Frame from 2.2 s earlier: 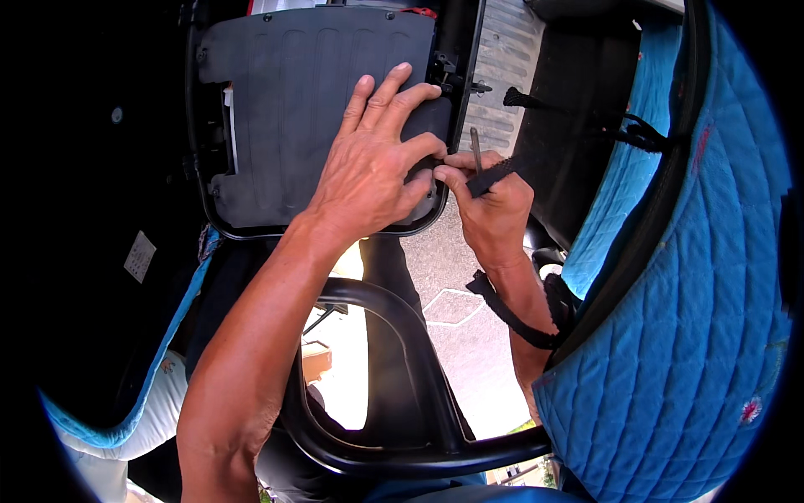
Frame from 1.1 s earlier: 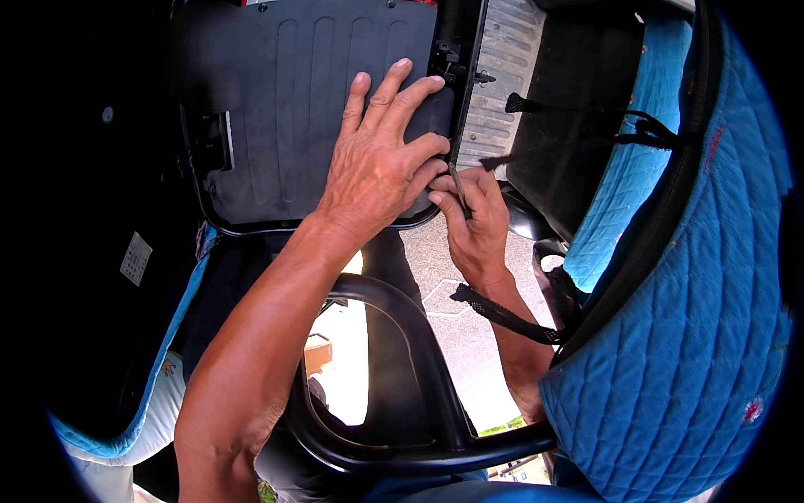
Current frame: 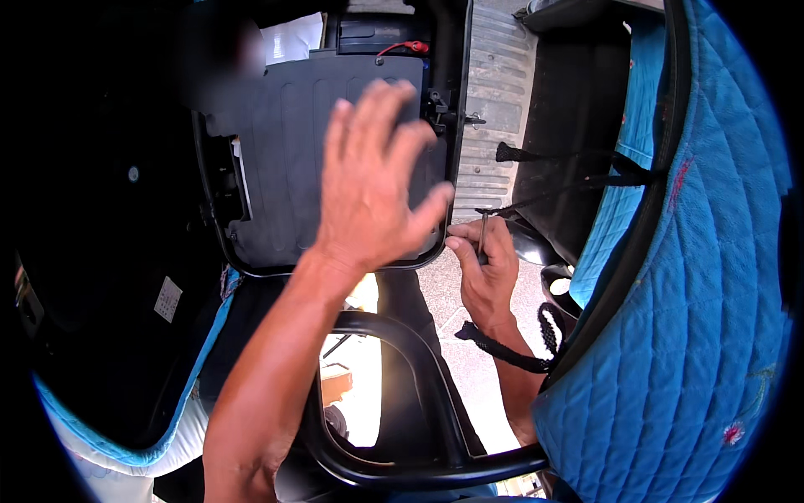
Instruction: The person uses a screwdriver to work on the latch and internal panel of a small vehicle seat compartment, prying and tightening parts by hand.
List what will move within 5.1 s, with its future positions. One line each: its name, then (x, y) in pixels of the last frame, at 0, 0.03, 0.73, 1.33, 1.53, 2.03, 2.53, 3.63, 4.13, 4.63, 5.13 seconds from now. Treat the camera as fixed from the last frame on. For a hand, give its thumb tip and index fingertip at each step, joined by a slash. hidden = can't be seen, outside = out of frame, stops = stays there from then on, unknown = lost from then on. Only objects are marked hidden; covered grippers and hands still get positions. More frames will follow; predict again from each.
metal screwdriver with dark handle: (484, 245) (484, 247) (467, 245) (459, 253) (459, 254) (456, 253) (457, 252) (563, 470) (513, 331) (497, 218) (486, 221)
left hand: (431, 181)/(422, 130) (427, 167)/(410, 104) (404, 129)/(382, 44) stops
right hand: (453, 238)/(456, 229) (453, 238)/(456, 230) (441, 237)/(442, 227) (439, 238)/(441, 226) (438, 237)/(443, 227) (435, 237)/(441, 223) (435, 236)/(442, 226) (559, 484)/(567, 468) (549, 410)/(560, 346) (519, 243)/(508, 214) (503, 246)/(500, 222)

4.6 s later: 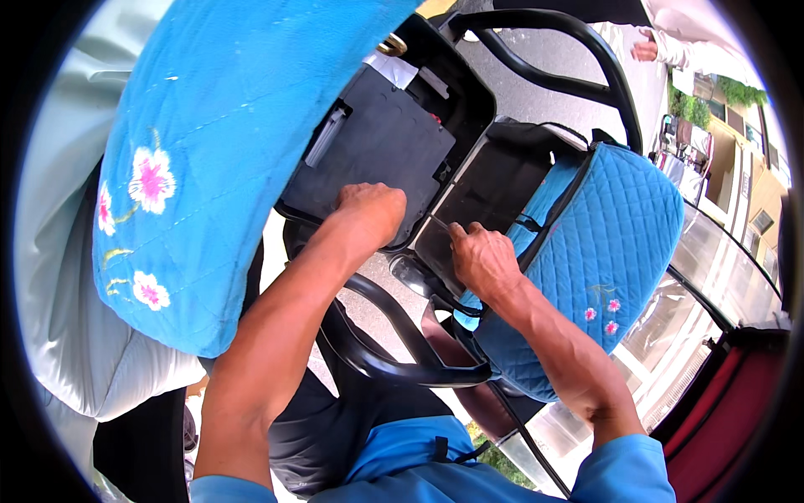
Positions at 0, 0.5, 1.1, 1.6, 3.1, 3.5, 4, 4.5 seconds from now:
metal screwdriver with dark handle: (455, 234) (446, 234) (448, 234) (447, 236) (440, 241) (444, 240) stops
left hand: (375, 215)/(379, 217) (371, 217)/(373, 217) (368, 217)/(372, 219) (371, 217)/(374, 218) (427, 263)/(433, 238) (423, 262)/(439, 231) stops
right hand: (464, 249)/(461, 233) (453, 250)/(453, 237) (459, 251)/(455, 238) (451, 244)/(451, 237) (451, 262)/(455, 247) (454, 248)/(465, 238) (451, 265)/(457, 249) (454, 251)/(463, 251)

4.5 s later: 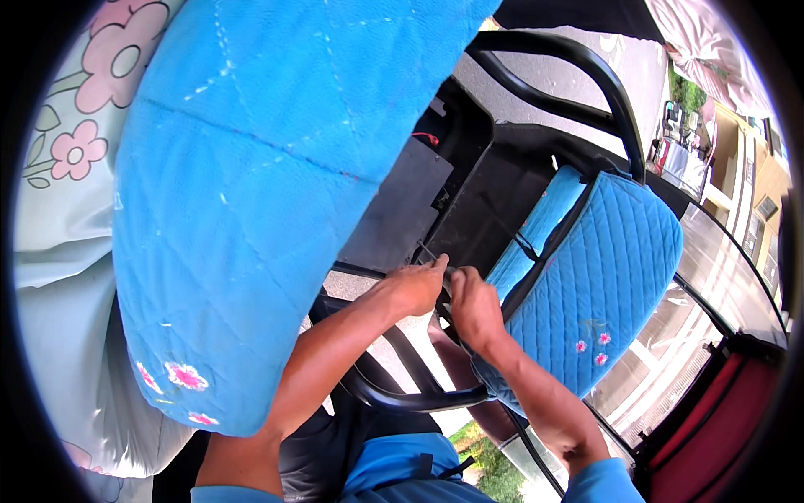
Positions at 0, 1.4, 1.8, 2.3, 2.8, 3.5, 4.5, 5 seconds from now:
metal screwdriver with dark handle: (446, 270) (442, 271) (444, 271) (445, 274) (442, 272) (444, 274) (430, 291) (426, 293)
left hand: (421, 290)/(439, 254) (416, 290)/(432, 253) (417, 289)/(432, 252) (416, 288)/(432, 254) (417, 288)/(434, 254) (418, 289)/(432, 254) (405, 315)/(419, 272) (401, 318)/(418, 279)
right hand: (452, 280)/(461, 276) (446, 289)/(451, 267) (444, 285)/(452, 265) (449, 287)/(450, 281) (445, 289)/(457, 269) (442, 289)/(454, 268) (431, 302)/(433, 293) (430, 309)/(434, 288)

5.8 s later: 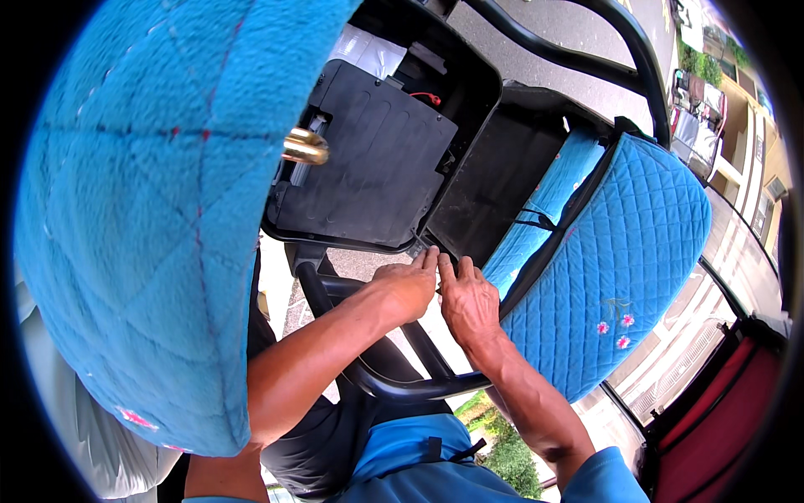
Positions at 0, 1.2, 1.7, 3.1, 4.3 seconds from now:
right hand: (449, 285)/(447, 256) (441, 273)/(446, 264) (444, 275)/(447, 261) (449, 262)/(446, 265) (440, 275)/(435, 284)

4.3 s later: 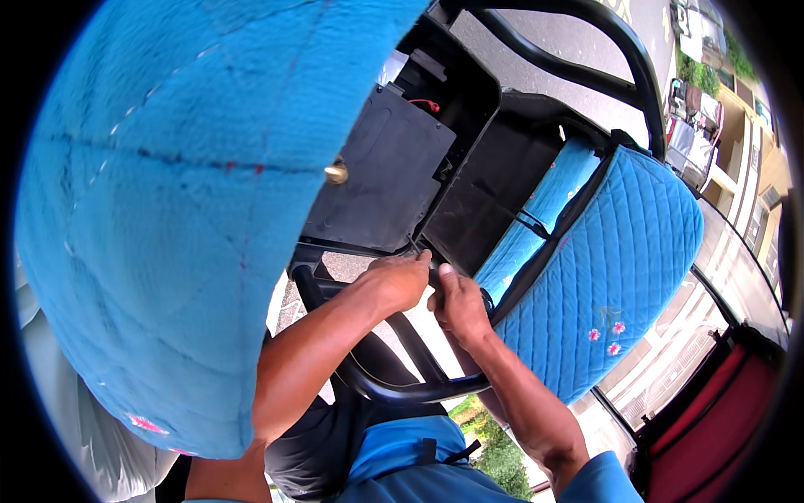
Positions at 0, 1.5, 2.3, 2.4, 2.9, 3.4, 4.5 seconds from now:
right hand: (435, 281)/(429, 290) (433, 289)/(434, 287) (436, 279)/(435, 284) (433, 280)/(450, 260) (432, 289)/(440, 267) (436, 276)/(443, 266) (428, 263)/(422, 277)

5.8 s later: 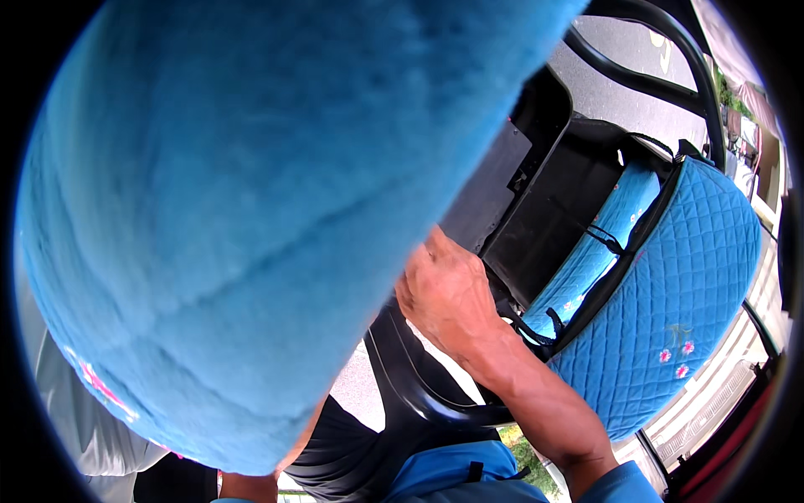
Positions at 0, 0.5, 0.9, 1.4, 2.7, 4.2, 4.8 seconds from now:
left hand: (353, 205)/(374, 195) (358, 206)/(380, 193) (349, 197)/(369, 190) (365, 214)/(359, 205) (387, 211)/(381, 195) (348, 186)/(342, 183) (381, 208)/(368, 214)
right hand: (403, 267)/(399, 226) (402, 268)/(395, 224) (389, 262)/(384, 220) (373, 257)/(379, 242) (377, 249)/(373, 224) (368, 242)/(371, 201) (375, 249)/(371, 208)

